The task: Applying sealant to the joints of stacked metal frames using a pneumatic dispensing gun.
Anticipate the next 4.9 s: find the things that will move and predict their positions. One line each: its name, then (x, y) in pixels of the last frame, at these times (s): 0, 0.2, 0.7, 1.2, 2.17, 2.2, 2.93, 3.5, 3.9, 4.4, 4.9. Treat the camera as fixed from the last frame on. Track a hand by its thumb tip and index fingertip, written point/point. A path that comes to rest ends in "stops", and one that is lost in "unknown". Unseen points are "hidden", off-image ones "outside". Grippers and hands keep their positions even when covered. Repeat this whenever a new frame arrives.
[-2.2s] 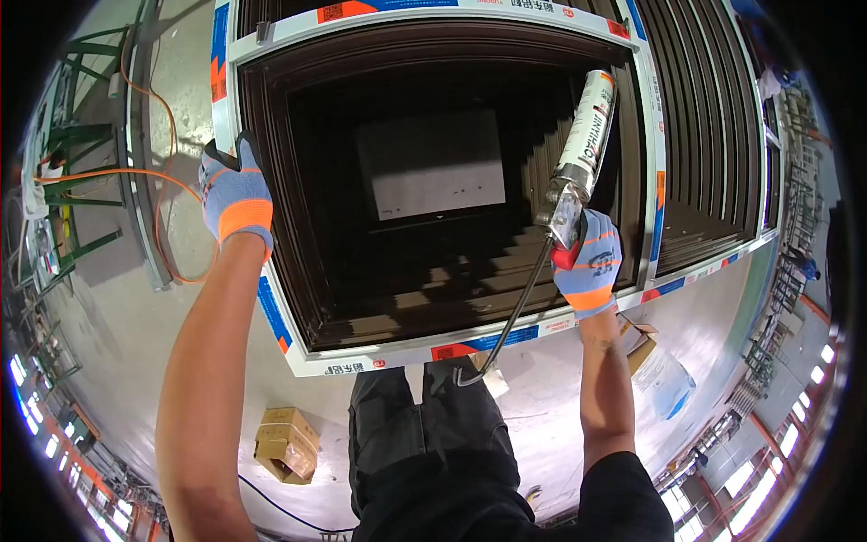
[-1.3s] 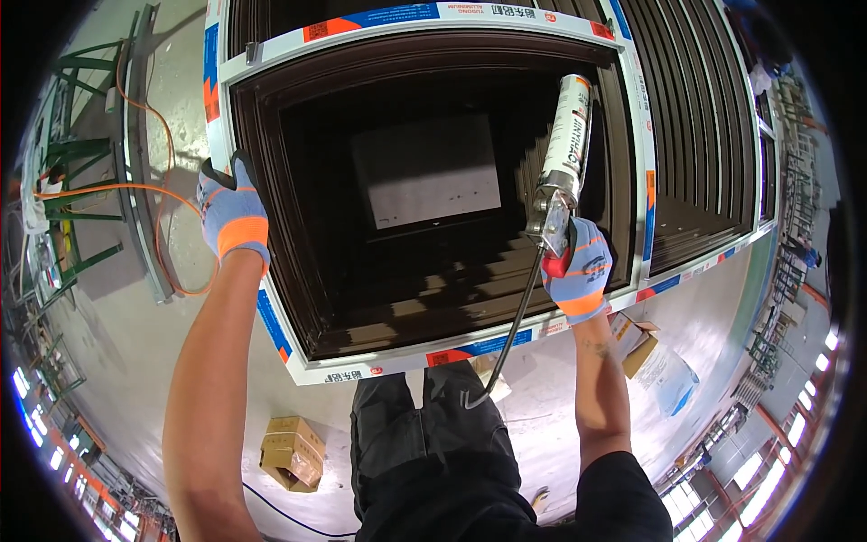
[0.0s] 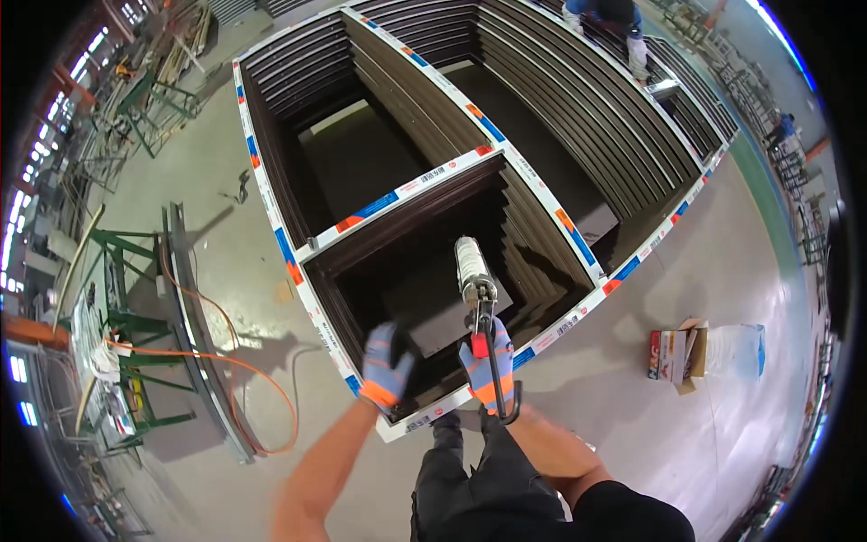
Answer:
caulking gun with white cartridge and red handle: (477, 285) (453, 310) (416, 325) (461, 311) (475, 296) (475, 296) (474, 304) (474, 304) (458, 306) (459, 313) (455, 313)
left hand: (410, 356)/(395, 325) (455, 391)/(438, 344) (374, 394)/(367, 350) (424, 350)/(435, 326) (450, 330)/(452, 321) (450, 330)/(452, 321) (452, 342)/(452, 335) (453, 343)/(450, 331) (417, 317)/(437, 335) (431, 341)/(440, 335) (428, 338)/(438, 323)
right hand: (467, 344)/(475, 320) (433, 363)/(452, 335) (468, 351)/(485, 314) (517, 319)/(517, 285) (526, 311)/(532, 278) (526, 312)/(532, 278) (525, 311)/(528, 278) (525, 312)/(527, 280) (511, 317)/(510, 280) (506, 323)/(502, 294) (503, 325)/(497, 292)

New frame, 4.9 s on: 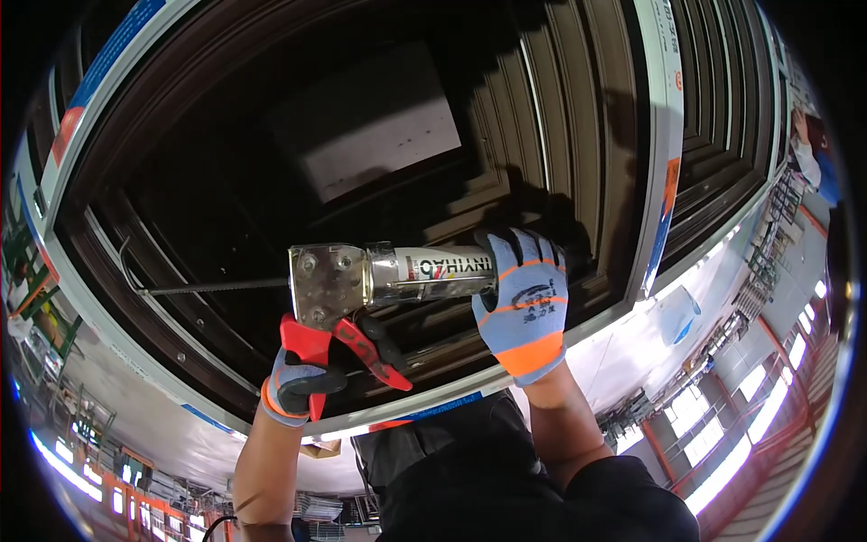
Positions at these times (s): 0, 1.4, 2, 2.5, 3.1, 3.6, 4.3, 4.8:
caulking gun with white cartridge and red handle: (400, 272) (424, 263) (415, 273) (409, 276) (397, 296) (416, 260) (436, 289) (390, 403)
left hand: (344, 382)/(363, 295) (360, 367)/(376, 293) (357, 379)/(372, 324) (349, 393)/(365, 348) (356, 425)/(365, 350) (361, 355)/(365, 338) (370, 397)/(358, 366) (365, 466)/(357, 446)
right hand: (481, 295)/(491, 234) (492, 285)/(510, 233) (481, 289)/(503, 235) (481, 292)/(503, 231) (475, 299)/(487, 244) (500, 267)/(498, 220) (492, 267)/(512, 240) (464, 365)/(467, 373)

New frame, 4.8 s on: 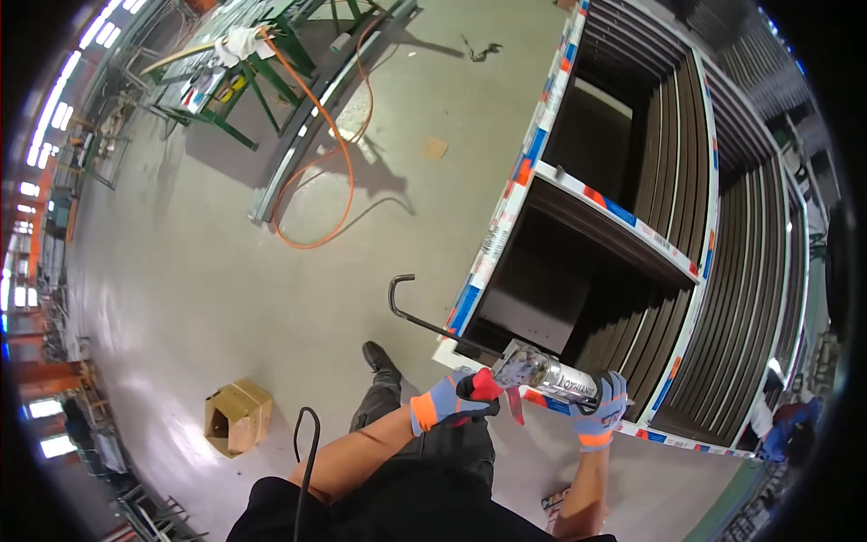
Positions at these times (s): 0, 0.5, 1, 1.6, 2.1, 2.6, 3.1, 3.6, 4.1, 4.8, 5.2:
caulking gun with white cartridge and red handle: (553, 377) (324, 355) (334, 245) (426, 52) (543, 20) (608, 52) (615, 85) (608, 96) (606, 92) (589, 131) (589, 135)
left hand: (494, 412)/(495, 400) (287, 398)/(301, 392) (282, 280)/(304, 279) (377, 50)/(415, 57) outside/(526, 18) (583, 14)/(604, 47) (605, 43)/(603, 69) (602, 53)/(608, 86) (602, 55)/(611, 87) (598, 92)/(592, 109) (601, 98)/(593, 111)
right hand: (578, 393)/(596, 379) (382, 378)/(376, 348) (383, 282)/(393, 246) (463, 86)/(479, 66) (549, 52)/(576, 50) (598, 77)/(622, 84) (588, 100)/(612, 116) (575, 107)/(602, 124) (579, 105)/(604, 124) (561, 136)/(577, 154) (561, 140)/(576, 158)

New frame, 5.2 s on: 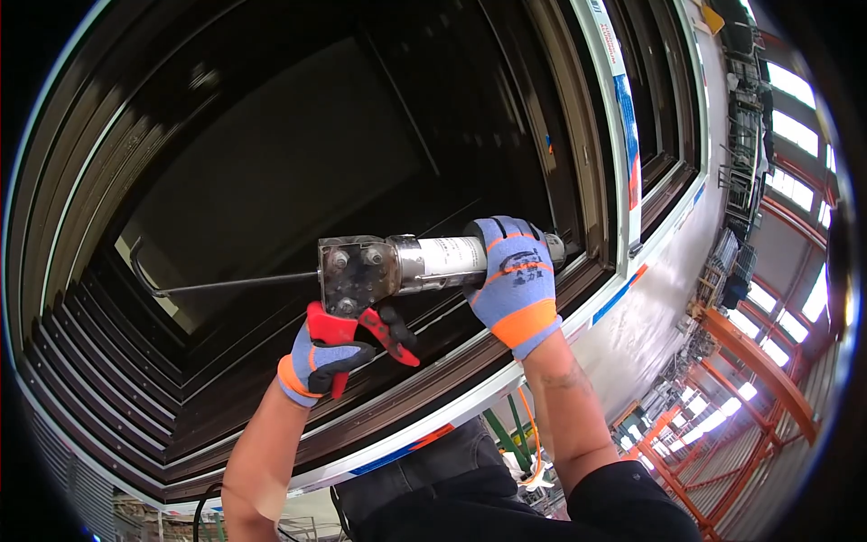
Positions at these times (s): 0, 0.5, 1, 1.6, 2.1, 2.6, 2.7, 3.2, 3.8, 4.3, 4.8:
caulking gun with white cartridge and red handle: (423, 263) (430, 261) (422, 265) (422, 274) (405, 281) (256, 325) (235, 323) (362, 267) (427, 231) (481, 126) (465, 65)
left hand: (372, 355)/(390, 317) (375, 351)/(392, 312) (373, 357)/(388, 306) (376, 375)/(382, 329) (359, 405)/(377, 360) (292, 481)/(291, 408) (292, 472)/(289, 415) (425, 411)/(396, 328) (412, 253)/(451, 246) unknown
right hand: (471, 273)/(475, 228) (479, 268)/(481, 228) (470, 273)/(471, 228) (465, 271)/(472, 227) (455, 287)/(456, 229) (386, 307)/(372, 230) (359, 363)/(352, 287) (364, 398)/(367, 347) (440, 359)/(455, 319) (475, 281)/(510, 238) (470, 204)/(496, 147)

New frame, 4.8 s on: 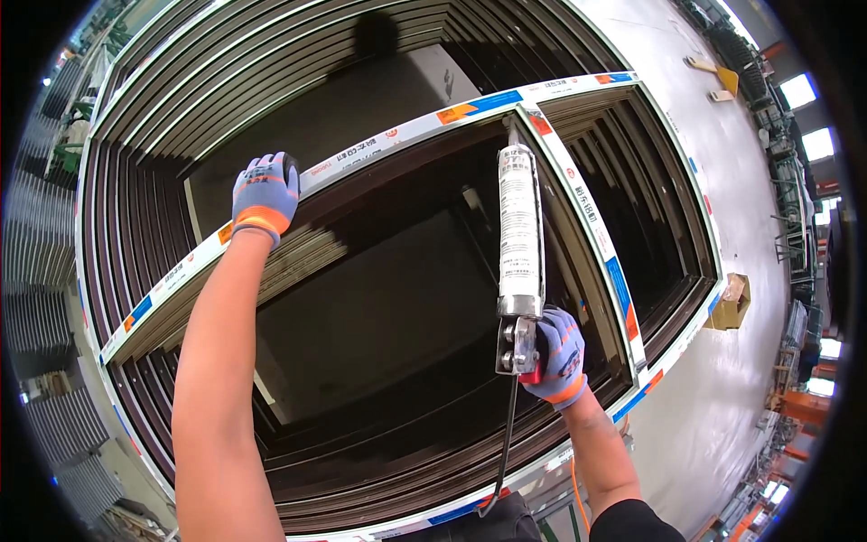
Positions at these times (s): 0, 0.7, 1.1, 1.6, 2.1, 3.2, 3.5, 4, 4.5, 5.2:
caulking gun with white cartridge and red handle: (520, 278) (513, 258) (513, 261) (512, 262) (522, 266) (536, 301) (513, 288) (507, 263) (502, 253) (501, 258)
left hand: (292, 167)/(283, 160) (292, 163)/(283, 159) (290, 163)/(281, 160) (290, 163)/(282, 160) (291, 163)/(283, 160) (293, 159)/(285, 159) (291, 156)/(280, 147) (287, 151)/(278, 146) (286, 151)/(273, 146) (292, 153)/(279, 154)
right hand: (524, 350)/(534, 322) (511, 338)/(524, 304) (511, 339)/(524, 307) (517, 336)/(523, 310) (518, 345)/(529, 318) (523, 379)/(533, 352) (516, 361)/(519, 330) (511, 337)/(518, 301) (511, 320)/(513, 291) (506, 332)/(511, 299)

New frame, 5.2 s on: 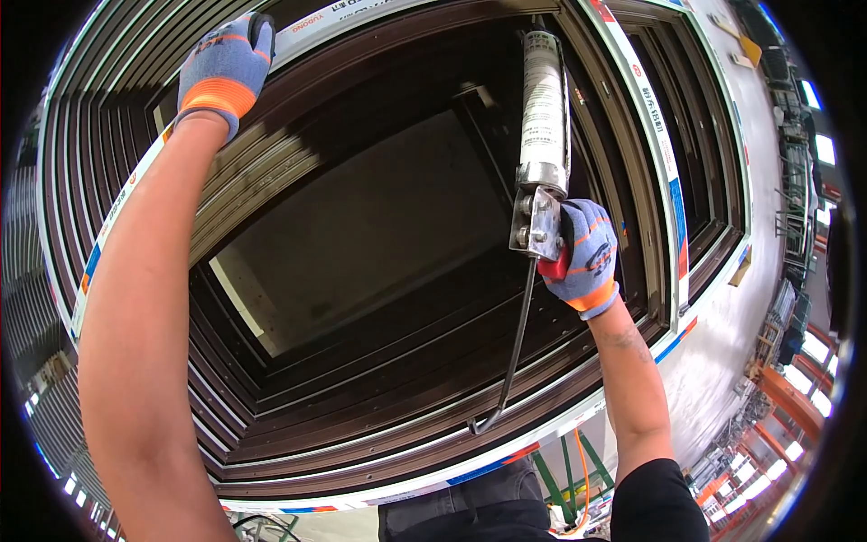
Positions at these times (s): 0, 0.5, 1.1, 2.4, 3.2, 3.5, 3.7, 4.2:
caulking gun with white cartridge and red handle: (543, 157) (545, 156) (557, 169) (409, 378) (237, 482) (225, 472) (224, 466) (222, 464)
left hand: (266, 22)/(249, 31) (264, 22)/(247, 31) (267, 25)/(251, 32) (246, 475)/(233, 467) (214, 486)/(219, 477) (214, 490)/(224, 485) (217, 498)/(225, 488) (218, 503)/(223, 493)
right hand: (543, 250)/(556, 210) (545, 250)/(558, 208) (554, 263)/(566, 226) (516, 445)/(495, 391) (290, 523)/(282, 503) (265, 501)/(249, 480) (260, 488)/(247, 475) (252, 482)/(243, 472)

